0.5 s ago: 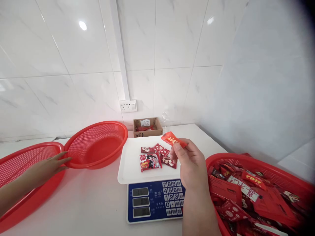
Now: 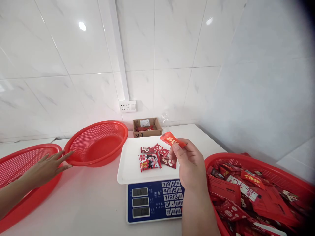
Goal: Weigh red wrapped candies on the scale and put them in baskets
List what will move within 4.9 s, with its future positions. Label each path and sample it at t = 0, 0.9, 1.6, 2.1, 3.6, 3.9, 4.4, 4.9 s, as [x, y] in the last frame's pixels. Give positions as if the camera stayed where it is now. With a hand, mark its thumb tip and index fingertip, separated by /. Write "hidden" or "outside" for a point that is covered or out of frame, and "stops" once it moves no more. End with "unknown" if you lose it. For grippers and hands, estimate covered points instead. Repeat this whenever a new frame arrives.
orange-red candy with gold lettering: [171, 140] [172, 140] [174, 139] [175, 138] [153, 152] [141, 164] [143, 170] [128, 161]
red cartoon-print candy packet: [150, 162] [149, 163] [101, 154] stops
red candy packet with white spots: [160, 150] [160, 150] [160, 150] [164, 151] [110, 153] stops
dark red candy packet: [168, 161] [168, 161] [168, 161] [168, 155] hidden hidden hidden hidden
left hand: [61, 160]/[69, 167] [144, 168]/[149, 159] [155, 163]/[152, 147] [169, 157]/[167, 151] [125, 148]/[128, 147] [138, 158]/[138, 171] [136, 157]/[138, 171] [123, 153]/[127, 164]
right hand: [174, 142]/[171, 146] [175, 142]/[171, 145] [176, 140]/[173, 144] [178, 140]/[174, 144] [155, 150]/[155, 159] [141, 162]/[144, 174] [149, 166]/[150, 180] [131, 176]/[131, 163]

